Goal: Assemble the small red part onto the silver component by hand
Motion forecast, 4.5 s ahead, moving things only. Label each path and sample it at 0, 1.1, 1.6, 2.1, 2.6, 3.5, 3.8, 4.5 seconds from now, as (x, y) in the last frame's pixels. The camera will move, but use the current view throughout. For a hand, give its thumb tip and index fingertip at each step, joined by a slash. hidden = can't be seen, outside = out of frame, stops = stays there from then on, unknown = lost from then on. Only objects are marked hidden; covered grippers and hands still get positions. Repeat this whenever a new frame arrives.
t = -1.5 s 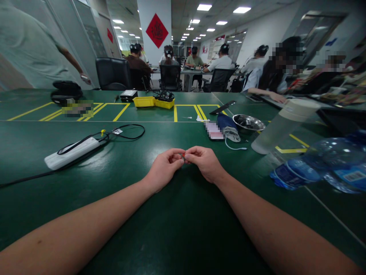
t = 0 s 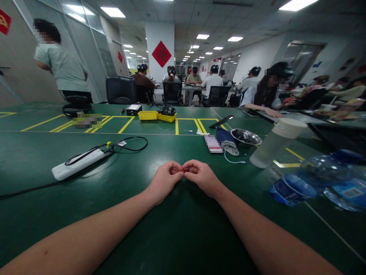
small red part: (184, 170) hidden (184, 182) (183, 180) (182, 179) (181, 172) stops
small silver metal component: hidden hidden hidden (184, 181) (186, 180) (187, 175) (188, 173) (187, 171)
left hand: (184, 173)/(183, 171) (181, 178)/(182, 180) unknown
right hand: (184, 175)/(183, 169) (185, 186)/(182, 183) (186, 186)/(182, 181) (190, 184)/(182, 177) (191, 184)/(186, 179) (188, 178)/(185, 173) (187, 176)/(186, 171) (186, 174)/(187, 170)

